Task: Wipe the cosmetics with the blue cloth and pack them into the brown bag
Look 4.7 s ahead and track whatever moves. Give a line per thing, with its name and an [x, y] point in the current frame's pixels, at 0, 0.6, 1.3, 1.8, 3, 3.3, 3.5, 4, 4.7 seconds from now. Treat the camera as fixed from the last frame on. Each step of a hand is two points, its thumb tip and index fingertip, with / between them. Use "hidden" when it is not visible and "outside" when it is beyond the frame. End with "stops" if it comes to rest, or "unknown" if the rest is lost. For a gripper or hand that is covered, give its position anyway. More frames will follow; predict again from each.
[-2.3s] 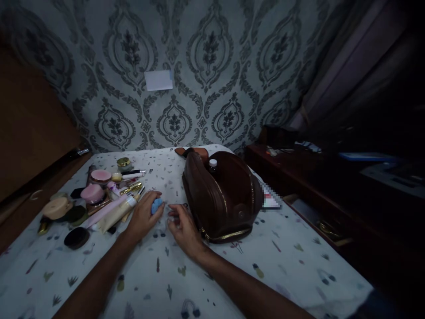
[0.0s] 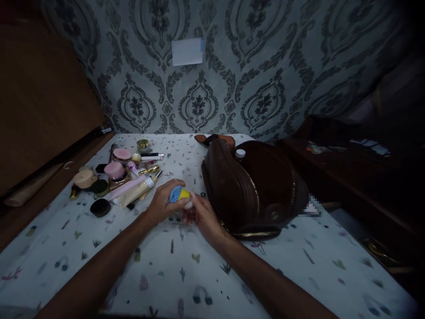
blue cloth: [175, 194] [175, 188] [172, 189] [172, 191] [166, 198] [167, 206] [170, 199] [171, 190] [173, 191]
left hand: [188, 198]/[185, 189] [184, 189]/[179, 182] [181, 188]/[181, 190] [182, 193]/[180, 192] [178, 183]/[173, 192] [176, 187]/[177, 195] [178, 198]/[179, 198] [181, 200]/[178, 193] [182, 199]/[186, 185]
right hand: [192, 192]/[186, 205] [186, 197]/[191, 189] [192, 192]/[189, 195] [196, 190]/[194, 193] [182, 205]/[186, 191] [182, 207]/[186, 192] [184, 209]/[185, 195] [180, 205]/[185, 192] [182, 206]/[189, 193]

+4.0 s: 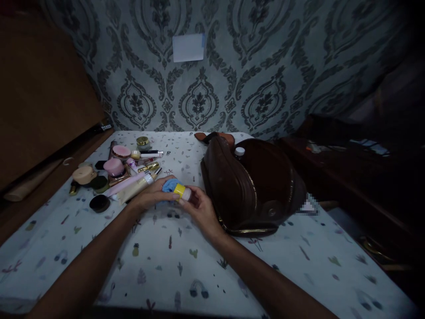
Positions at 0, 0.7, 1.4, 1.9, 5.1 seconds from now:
blue cloth: [170, 186] [172, 188] [170, 190] [172, 187] [174, 202]
small jar with yellow lid: [182, 191] [185, 192] [184, 194] [183, 197] [188, 199]
left hand: [180, 196]/[176, 190] [181, 195]/[185, 182] [183, 193]/[183, 190] [184, 187]/[183, 185] [184, 179]/[183, 188]

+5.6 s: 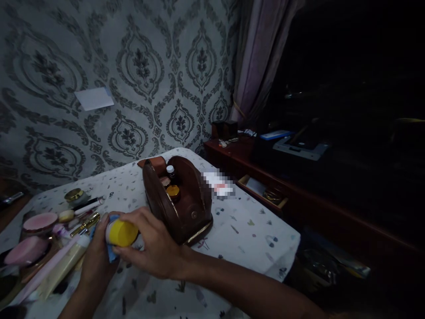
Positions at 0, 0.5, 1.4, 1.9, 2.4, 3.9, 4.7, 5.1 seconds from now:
blue cloth: [112, 241] [137, 197] [151, 214] [150, 216] [149, 217] [149, 217] [132, 248] [110, 241]
small jar with yellow lid: [122, 233] [157, 183] hidden hidden hidden hidden [169, 206] hidden
left hand: [119, 218]/[116, 216] [148, 186]/[149, 181] [149, 214]/[165, 203] [150, 214]/[165, 203] [149, 215]/[164, 203] [148, 217]/[164, 203] [132, 242]/[142, 224] [101, 247]/[110, 226]
right hand: [112, 253]/[115, 220] [154, 189]/[159, 171] unknown

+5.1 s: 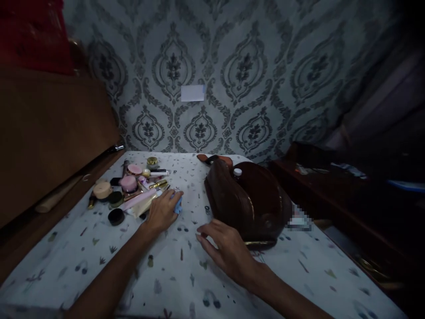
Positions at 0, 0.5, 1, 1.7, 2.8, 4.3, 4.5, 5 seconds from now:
blue cloth: [179, 205] [165, 197] hidden hidden [166, 202] stops
cream tube with white cap: [141, 207] [141, 207] [144, 215] [182, 216] [174, 219] [186, 224] stops
left hand: [173, 205]/[181, 194] [162, 200]/[166, 189] [169, 205]/[175, 197] unknown
right hand: [200, 235]/[197, 236] [172, 213]/[172, 212] [177, 212]/[178, 206] [182, 205]/[177, 206] [173, 229]/[171, 207] [182, 208]/[176, 219] [181, 209]/[177, 217] [181, 210]/[179, 217]

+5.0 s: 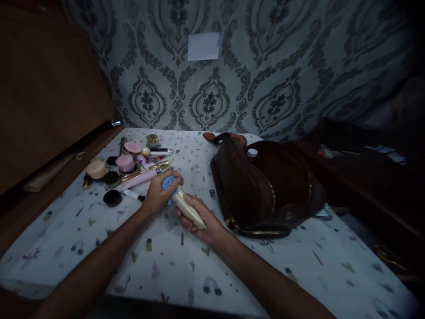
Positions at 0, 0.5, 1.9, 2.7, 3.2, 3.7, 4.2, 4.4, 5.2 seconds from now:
blue cloth: [167, 185] [178, 177] [184, 190] [182, 187] [179, 186] [184, 190] [200, 219] [193, 213] [189, 210]
cream tube with white cap: [188, 208] [188, 206] [197, 193] [193, 196] [195, 195] [199, 199] [202, 191] stops
left hand: [181, 179]/[180, 183] [180, 178]/[182, 164] [189, 190]/[193, 183] [186, 185]/[189, 178] [185, 183]/[185, 177] [189, 188]/[190, 182] [204, 219]/[211, 214] [199, 215]/[206, 210] [197, 206]/[198, 199]
right hand: [184, 196]/[181, 202] [187, 190]/[183, 191] [199, 179]/[196, 180] [196, 184]/[194, 181] [198, 181]/[193, 182] [197, 180]/[193, 185] [203, 178]/[197, 186] [204, 177]/[195, 184] [207, 179]/[197, 185]

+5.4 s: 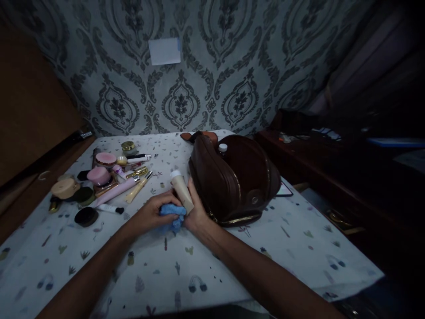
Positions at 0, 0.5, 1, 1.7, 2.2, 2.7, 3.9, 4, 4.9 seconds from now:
blue cloth: [173, 214] [165, 216] [162, 217] [160, 211] [167, 202] [175, 192] [218, 187] stops
cream tube with white cap: [182, 191] [176, 198] [181, 190] [186, 189] [187, 190] [223, 174] [257, 142] [253, 143] hidden
left hand: [179, 215]/[180, 210] [177, 207]/[179, 197] [164, 200]/[167, 192] [169, 201]/[167, 198] unknown
right hand: [189, 175]/[173, 187] [172, 186]/[173, 180] [170, 187]/[180, 169] [180, 191]/[183, 167] [185, 197]/[186, 169] [224, 177]/[225, 153] [261, 144]/[251, 133] [255, 146]/[245, 138] unknown

